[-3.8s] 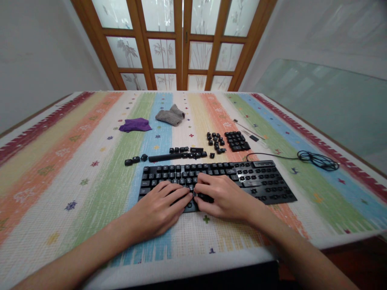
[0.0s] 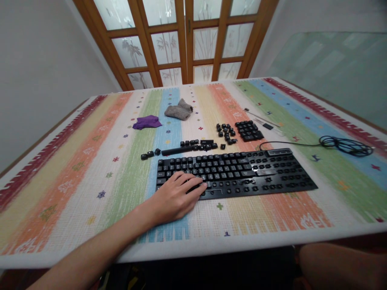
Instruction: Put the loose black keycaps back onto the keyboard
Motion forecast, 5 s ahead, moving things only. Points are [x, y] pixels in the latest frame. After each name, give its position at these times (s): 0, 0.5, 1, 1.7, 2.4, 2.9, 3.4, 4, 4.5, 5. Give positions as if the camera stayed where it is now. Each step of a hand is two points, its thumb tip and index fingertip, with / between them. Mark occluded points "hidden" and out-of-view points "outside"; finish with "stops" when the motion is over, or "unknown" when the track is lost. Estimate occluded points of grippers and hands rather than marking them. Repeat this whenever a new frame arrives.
small black keycap: [183, 143] [183, 143] [183, 143] [182, 142] [188, 145] [215, 185] [215, 184] [214, 184] [216, 184] [216, 187]
left hand: [198, 197]/[207, 189] [198, 197]/[208, 188] [197, 197]/[207, 188] [195, 193]/[203, 187] [191, 188]/[199, 183] [196, 190]/[205, 183] stops

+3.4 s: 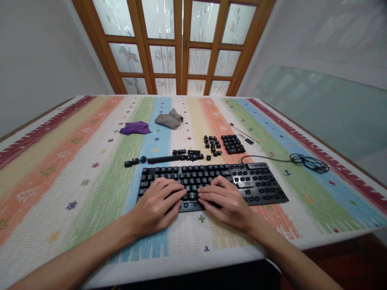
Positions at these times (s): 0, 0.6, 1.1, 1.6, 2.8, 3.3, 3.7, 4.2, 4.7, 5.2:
small black keycap: [175, 152] [175, 152] [175, 152] [175, 152] [175, 152] [175, 152] [175, 152] [175, 152] [175, 152] [185, 165]
left hand: [179, 201]/[189, 194] [180, 201]/[188, 194] [179, 200]/[189, 193] [180, 200]/[189, 192] [199, 199]/[200, 197] [197, 199]/[199, 198] [197, 199]/[199, 197] [198, 208]/[202, 202] [173, 152]/[173, 150] unknown
right hand: [203, 200]/[198, 201] [203, 200]/[197, 200] [204, 199]/[200, 197] [203, 200]/[198, 200] [205, 201]/[199, 200] [203, 201]/[199, 202] [204, 201]/[200, 202] [201, 213]/[199, 213] [217, 201]/[210, 204] [221, 201]/[214, 203]

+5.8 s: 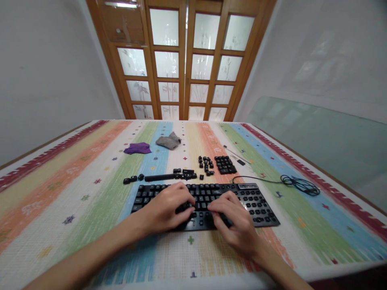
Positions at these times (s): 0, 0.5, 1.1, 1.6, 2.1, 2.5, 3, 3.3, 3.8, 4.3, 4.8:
small black keycap: [175, 171] [175, 171] [175, 171] [175, 171] [175, 171] [175, 170] [174, 168] [171, 164] [194, 178] [209, 205] [201, 211]
left hand: [192, 208]/[195, 207] [195, 217]/[199, 219] [194, 215]/[199, 218] [195, 217]/[196, 219] [194, 220]/[199, 217] [196, 225]/[198, 218] [197, 225]/[197, 221] [196, 226]/[197, 220] [196, 223]/[199, 220] [196, 216]/[201, 213] [197, 216]/[202, 211]
right hand: [217, 211]/[210, 214] [204, 214]/[199, 216] [203, 215]/[199, 220] [202, 216]/[197, 219] [190, 181]/[188, 185] [174, 169]/[175, 171] [171, 169]/[172, 171] [170, 167]/[168, 165] [196, 180]/[194, 171] [214, 209]/[210, 193] [208, 219]/[199, 210]

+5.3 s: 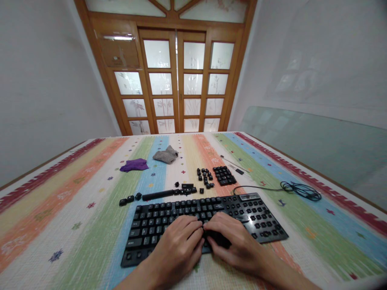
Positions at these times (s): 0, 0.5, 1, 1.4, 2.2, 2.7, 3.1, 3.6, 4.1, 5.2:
small black keycap: [177, 184] [177, 184] [177, 184] [177, 184] [177, 184] [177, 184] [177, 184] [177, 184] [176, 183] [212, 225]
left hand: [202, 238]/[208, 234] [202, 236]/[208, 232] [202, 236]/[207, 234] [200, 235]/[207, 234] [203, 235]/[207, 231] [203, 236]/[206, 231] [201, 238]/[206, 234] [201, 243]/[208, 232] [202, 242]/[207, 232] [208, 237]/[212, 227]
right hand: [212, 237]/[204, 234] [213, 236]/[205, 235] [213, 236]/[206, 236] [213, 235]/[205, 238] [210, 235]/[205, 231] [209, 238]/[204, 233] [210, 235]/[208, 238] [205, 212]/[202, 216] [177, 184]/[176, 183] [217, 228]/[210, 227]

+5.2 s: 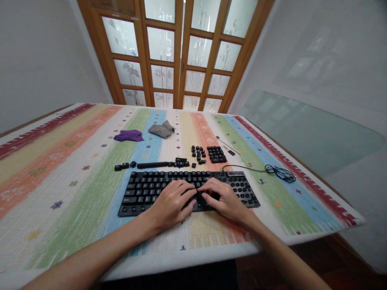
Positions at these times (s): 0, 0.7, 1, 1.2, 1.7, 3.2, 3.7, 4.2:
left hand: [195, 200]/[199, 193] [198, 202]/[198, 194] [197, 199]/[200, 195] [196, 198]/[196, 196] [198, 201]/[195, 196] [197, 207]/[200, 204] [197, 211]/[203, 196] [197, 213]/[202, 196]
right hand: [203, 194]/[198, 193] [200, 202]/[197, 195] [200, 200]/[200, 191] [199, 201]/[201, 199] [201, 199]/[199, 196] [201, 200]/[202, 207] [183, 159]/[184, 163] [180, 158]/[178, 159]

